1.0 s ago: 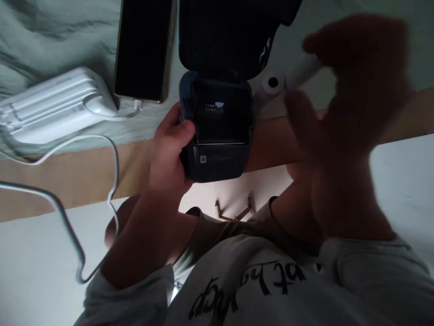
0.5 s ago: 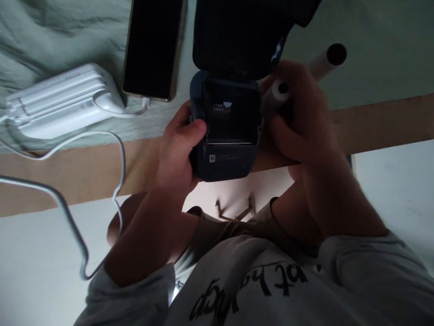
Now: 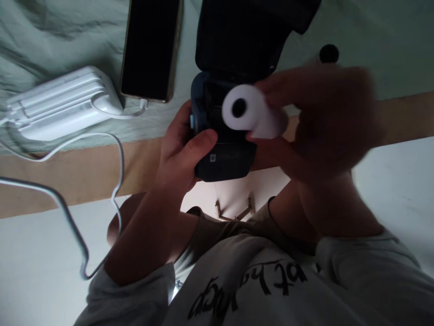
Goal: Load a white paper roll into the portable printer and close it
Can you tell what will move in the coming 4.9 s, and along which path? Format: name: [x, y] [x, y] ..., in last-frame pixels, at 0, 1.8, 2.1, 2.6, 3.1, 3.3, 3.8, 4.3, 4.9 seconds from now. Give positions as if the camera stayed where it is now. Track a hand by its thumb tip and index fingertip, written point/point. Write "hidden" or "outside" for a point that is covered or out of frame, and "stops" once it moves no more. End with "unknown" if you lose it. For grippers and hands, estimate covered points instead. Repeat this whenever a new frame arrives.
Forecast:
thick white paper roll: [252, 111] [227, 164] [230, 164] [228, 163] [228, 162] [229, 152] [224, 155] [232, 123] [238, 131]
left hand: [212, 129]/[214, 109] [216, 141]/[208, 114] [218, 138]/[211, 114] [218, 137]/[211, 106] [205, 128]/[210, 108] [182, 104]/[204, 109] [183, 106]/[202, 120] [203, 119]/[217, 106] [211, 123]/[217, 96]
right hand: [252, 134]/[257, 101] [234, 147]/[236, 86] unknown

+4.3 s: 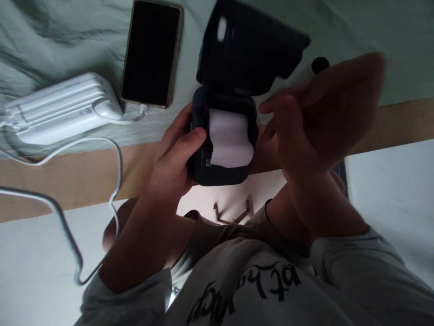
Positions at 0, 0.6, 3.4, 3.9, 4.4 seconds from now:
thick white paper roll: [229, 129] [235, 138] [273, 100] stops
left hand: [201, 126]/[215, 113] [209, 130]/[215, 105] [199, 123]/[207, 105] [204, 130]/[208, 106] [202, 123]/[210, 108]
right hand: [282, 105]/[302, 103] [244, 147]/[239, 107] unknown

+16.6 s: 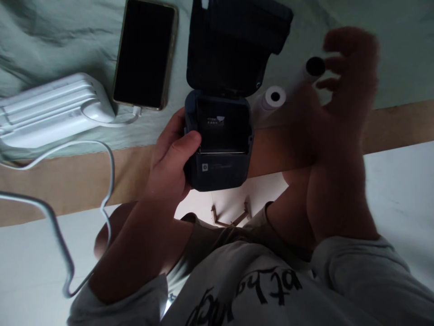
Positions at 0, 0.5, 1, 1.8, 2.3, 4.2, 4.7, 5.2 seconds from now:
thin white paper roll with wide core: [302, 77] [279, 97] [244, 126] [225, 143] [229, 168] [228, 138] [231, 143] [342, 63]
left hand: [196, 130]/[205, 112] [195, 132]/[202, 109] [196, 130]/[205, 110] [218, 162]/[205, 113] [220, 178]/[191, 100] [196, 130]/[213, 111] unknown

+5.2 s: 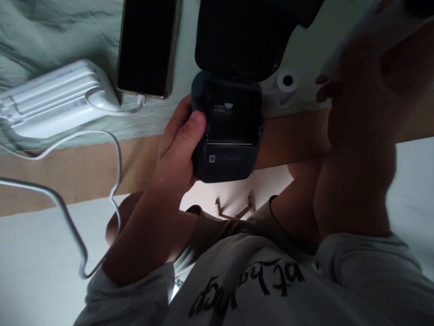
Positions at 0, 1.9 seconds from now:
thick white paper roll: [283, 86] [265, 105]
thin white paper roll with wide core: [370, 36] [332, 50]
left hand: [195, 109]/[213, 94] [213, 128]/[212, 100]
right hand: [363, 46]/[352, 26] [271, 127]/[275, 87]

